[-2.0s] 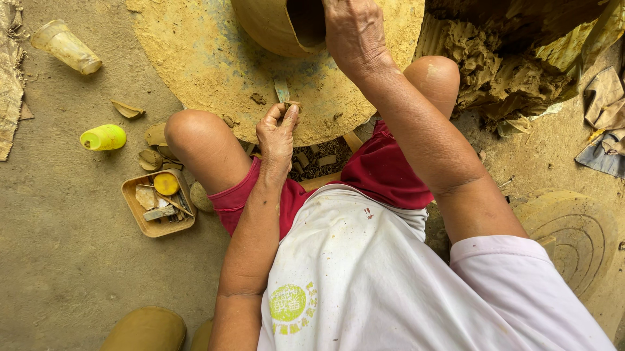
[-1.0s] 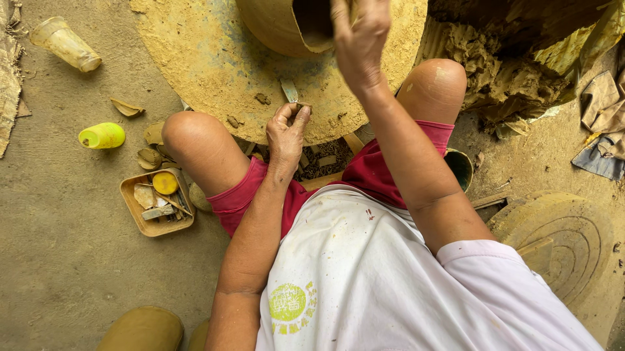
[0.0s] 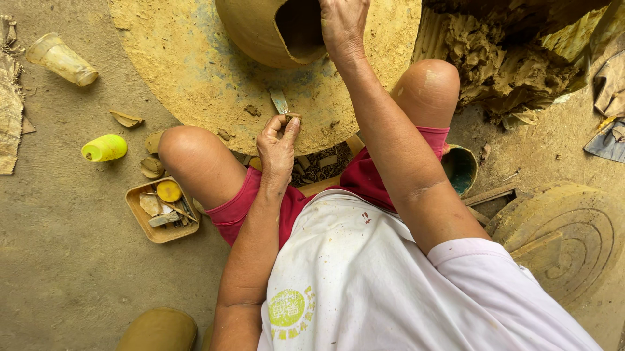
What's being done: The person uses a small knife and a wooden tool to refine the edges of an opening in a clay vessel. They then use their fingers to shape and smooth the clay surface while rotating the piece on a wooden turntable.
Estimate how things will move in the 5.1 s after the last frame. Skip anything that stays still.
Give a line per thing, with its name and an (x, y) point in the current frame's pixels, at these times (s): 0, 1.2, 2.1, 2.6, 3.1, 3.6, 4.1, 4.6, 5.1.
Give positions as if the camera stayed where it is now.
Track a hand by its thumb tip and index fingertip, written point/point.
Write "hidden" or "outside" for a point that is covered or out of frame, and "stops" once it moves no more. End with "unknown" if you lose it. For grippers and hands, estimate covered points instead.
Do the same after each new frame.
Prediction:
small knife: (280, 103) (255, 93) (156, 37) (159, 36) stops
left hand: (297, 120)/(299, 119) (269, 115)/(272, 112) (164, 48)/(173, 52) (166, 47)/(176, 52) (171, 48)/(179, 47) stops
right hand: outside outside (321, 34)/(309, 10) (308, 30)/outside unknown

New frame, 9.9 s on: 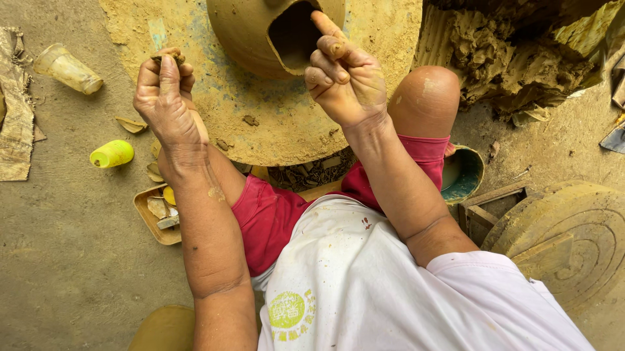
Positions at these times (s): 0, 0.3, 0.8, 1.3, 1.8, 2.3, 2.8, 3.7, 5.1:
small knife: (158, 38) (161, 41) (204, 61) hidden hidden hidden hidden hidden hidden
left hand: (166, 59)/(173, 56) (169, 61)/(174, 56) (216, 78)/(215, 83) (266, 70)/outside (264, 72)/(233, 3) (266, 71)/(234, 6) (268, 72)/(231, 5) (269, 74)/(232, 3) (271, 76)/(232, 15)
right hand: (337, 42)/(316, 11) (349, 14)/outside (328, 55)/(312, 41) (337, 42)/(317, 18) (327, 39)/(315, 18) (295, 59)/(288, 23) (290, 71)/(281, 37) (309, 46)/(329, 11) (294, 75)/(285, 61)

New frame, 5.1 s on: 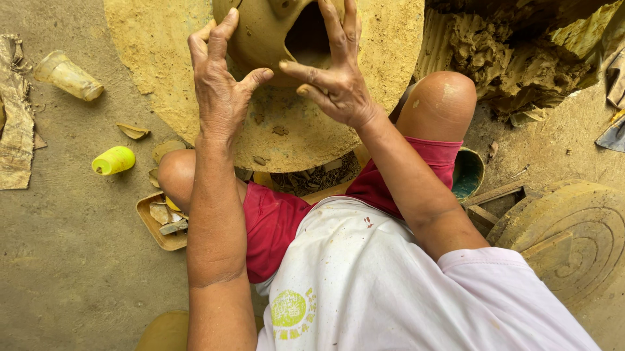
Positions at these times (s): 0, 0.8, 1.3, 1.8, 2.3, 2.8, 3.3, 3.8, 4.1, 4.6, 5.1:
clay vessel with cut opening: (283, 38) (283, 41) (283, 40) (280, 37) (284, 43) (285, 43) (282, 47) (273, 48) stops
left hand: (273, 79)/(235, 18) (281, 66)/(231, 7) (284, 65)/(230, 6) (284, 65)/(225, 5) (282, 65)/(230, 10) (271, 62)/(213, 15) (263, 65)/(219, 19) (336, 90)/(295, 30) (342, 81)/(305, 20) (343, 87)/(308, 32) (342, 94)/(311, 38)
right hand: (297, 79)/(288, 64) (294, 62)/(304, 16) (288, 78)/(297, 28) (303, 58)/(300, 28) (301, 88)/(297, 45) (318, 96)/(307, 60) (352, 61)/(324, 29) (331, 16)/(337, 33) (330, 18)/(327, 24) (329, 19)/(330, 38) (331, 20)/(334, 39)

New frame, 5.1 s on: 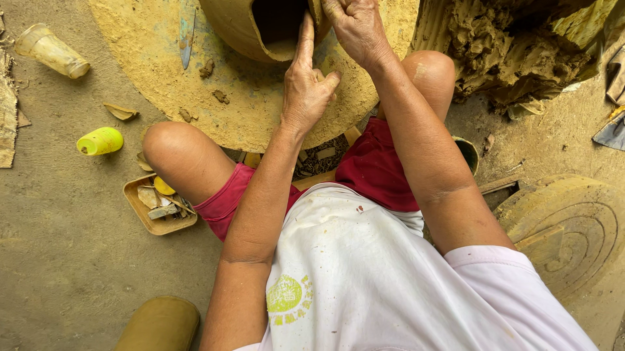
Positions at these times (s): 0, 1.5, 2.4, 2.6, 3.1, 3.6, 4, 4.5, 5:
left hand: (335, 76)/(304, 15) (331, 47)/(309, 6) (313, 68)/(294, 18) (314, 71)/(306, 25) (301, 79)/(282, 47) (335, 63)/(309, 25) (332, 47)/(313, 14) (328, 22)/(316, 10) (322, 27)/outside

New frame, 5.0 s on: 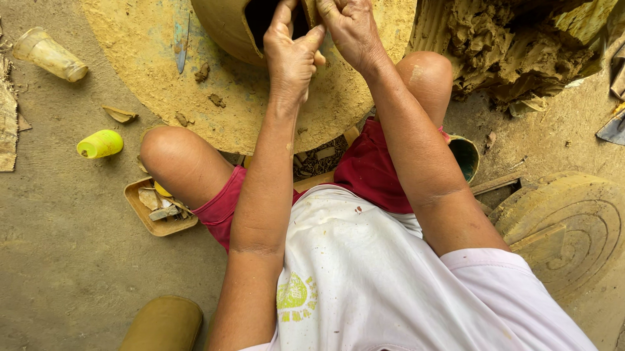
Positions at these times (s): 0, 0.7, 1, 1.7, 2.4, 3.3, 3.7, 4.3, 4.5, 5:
clay vessel with cut opening: (256, 27) (262, 29) (266, 31) (266, 31) (271, 32) (271, 35) (116, 49) stops
left hand: (319, 28)/outside (264, 83)/(254, 59) (230, 77)/(218, 56) (260, 56)/(212, 42) (298, 47)/(225, 18) (256, 26)/outside (225, 31)/(212, 30) (197, 71)/(140, 33) (51, 119)/(46, 127) (91, 122)/(36, 111)
right hand: outside/(323, 18) (309, 11)/(320, 13) (314, 25)/(322, 3) unknown

